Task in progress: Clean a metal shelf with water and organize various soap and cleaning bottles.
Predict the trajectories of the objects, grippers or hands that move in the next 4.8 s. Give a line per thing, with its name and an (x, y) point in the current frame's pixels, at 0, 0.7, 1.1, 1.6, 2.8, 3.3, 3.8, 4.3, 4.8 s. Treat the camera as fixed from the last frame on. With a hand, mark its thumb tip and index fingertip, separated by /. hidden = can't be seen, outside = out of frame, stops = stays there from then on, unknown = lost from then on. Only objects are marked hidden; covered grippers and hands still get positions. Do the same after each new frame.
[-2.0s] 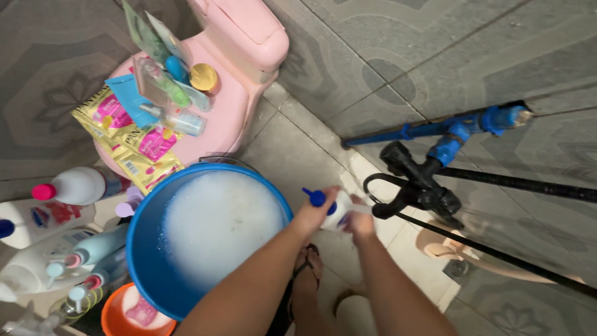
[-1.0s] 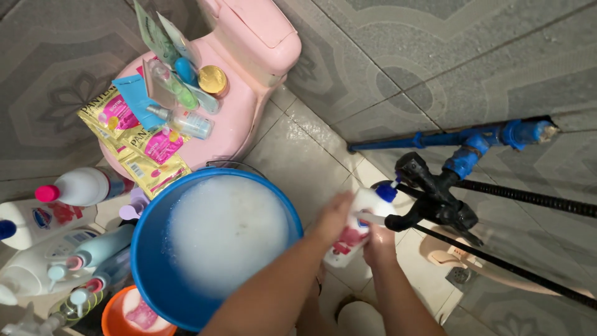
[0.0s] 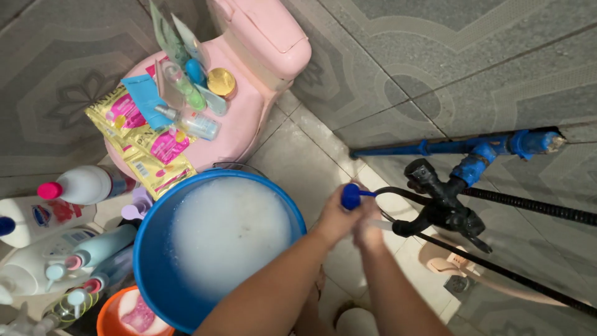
white Safeguard pump bottle: (353, 213) (348, 213) (345, 234) (320, 239) (295, 174) (295, 174) (295, 174) (295, 174) (315, 179)
white Safeguard pump bottle: (47, 217) (47, 217) (47, 217) (78, 203) (100, 164) (290, 184) (302, 193) (319, 198) (303, 199)
left hand: (366, 206)/(357, 189) (369, 206)/(360, 180) (229, 223)/(224, 210) (50, 204)/(28, 200) (125, 180)/(87, 158) (315, 211)/(295, 203) (309, 204)/(306, 204) (316, 214)/(322, 200) (315, 218)/(319, 205)
right hand: (368, 195)/(358, 188) (372, 194)/(375, 184) (383, 212)/(384, 215) (370, 220)/(371, 215) (344, 200)/(346, 198) (331, 209)/(328, 208) (318, 213)/(315, 205) (337, 182)/(338, 180) (316, 190)/(324, 178)

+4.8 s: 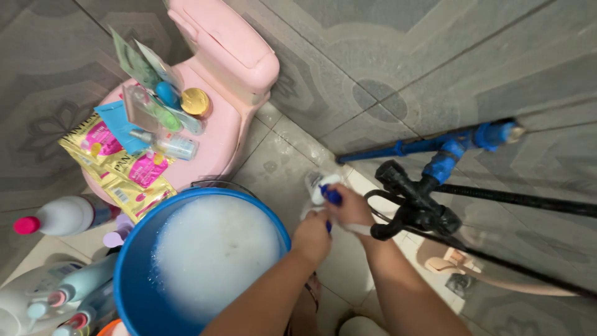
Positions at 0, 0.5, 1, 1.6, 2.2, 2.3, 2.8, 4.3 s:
white Safeguard pump bottle: (323, 188) (460, 248) hidden hidden hidden hidden hidden hidden
white Safeguard pump bottle: (312, 215) (360, 255) hidden hidden hidden hidden hidden hidden
left hand: (326, 233)/(329, 219) (372, 266)/(376, 255) outside unknown
right hand: (324, 204)/(329, 191) (406, 249)/(414, 243) unknown

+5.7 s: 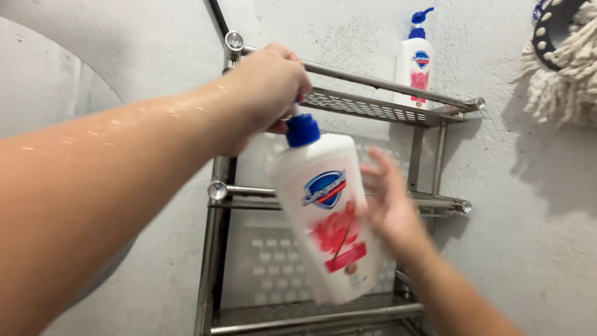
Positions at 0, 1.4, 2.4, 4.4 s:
white Safeguard pump bottle: (415, 75) (415, 75) (435, 75) hidden
white Safeguard pump bottle: (328, 219) (385, 65) (390, 57) hidden
right hand: (364, 194)/(381, 144) (367, 88)/(416, 55) (437, 92)/(428, 83) outside

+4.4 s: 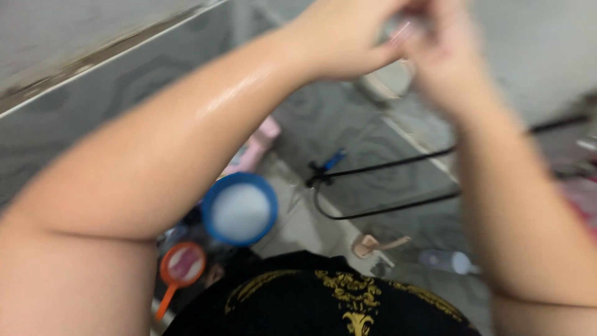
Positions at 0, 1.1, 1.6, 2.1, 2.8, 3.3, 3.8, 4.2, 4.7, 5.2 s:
Zonrox bleach bottle with pink cap: hidden (188, 178) (188, 178) (204, 182) (200, 218) (287, 207) (302, 184) (295, 184) (293, 180) (292, 193)
left hand: (406, 54)/(423, 9) (173, 267)/(172, 271) (203, 252)/(203, 252) (229, 257)/(226, 255) (180, 212)/(207, 209) (283, 190)/(286, 198) (302, 173)/(295, 170) (295, 159)/(300, 168) (298, 188)/(290, 179) (280, 213)/(287, 187)
right hand: (403, 36)/outside (305, 209)/(309, 210) (220, 195)/(222, 191) (216, 186)/(216, 181) (256, 223)/(254, 216) unknown

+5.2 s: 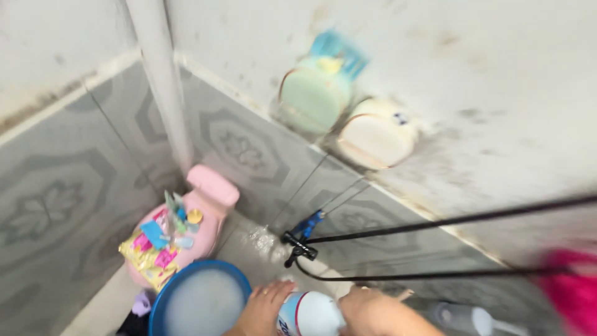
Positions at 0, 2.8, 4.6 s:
left hand: (286, 332)/(290, 284) outside unknown

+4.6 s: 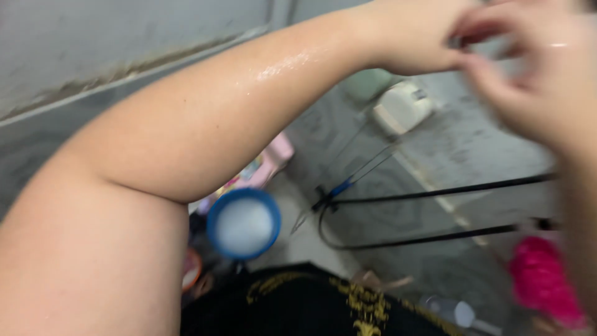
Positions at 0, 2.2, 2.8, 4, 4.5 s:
mint green pump bottle with pink collar: hidden (193, 212) (199, 189) (303, 189) (285, 178)
translucent blue pump bottle with pink collar: hidden hidden (198, 209) (284, 187) (275, 195)
left hand: (457, 66)/(461, 43) (196, 227)/(196, 214) (197, 219)/(190, 214) (286, 207)/(291, 203) (284, 206)/(290, 202)
right hand: (415, 65)/(414, 44) (342, 208)/(347, 200) (337, 222)/(333, 224) (312, 187)/(303, 190) (293, 185)/(289, 182)

